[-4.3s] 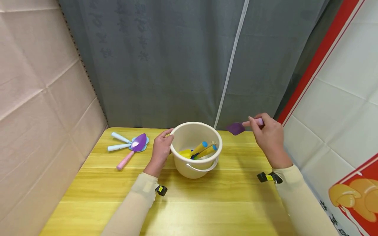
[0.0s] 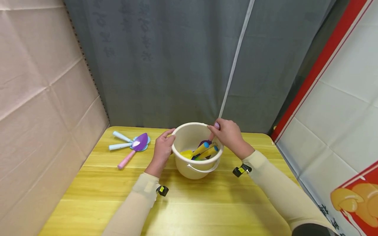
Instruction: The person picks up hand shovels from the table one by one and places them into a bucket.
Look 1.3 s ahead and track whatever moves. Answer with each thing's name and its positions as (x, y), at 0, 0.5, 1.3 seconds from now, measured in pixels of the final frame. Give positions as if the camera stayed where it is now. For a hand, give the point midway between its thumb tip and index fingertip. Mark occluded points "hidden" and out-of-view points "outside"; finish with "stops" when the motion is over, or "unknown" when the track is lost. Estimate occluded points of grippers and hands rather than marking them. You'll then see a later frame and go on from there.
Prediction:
right hand: (211, 131) (208, 134) (204, 136)

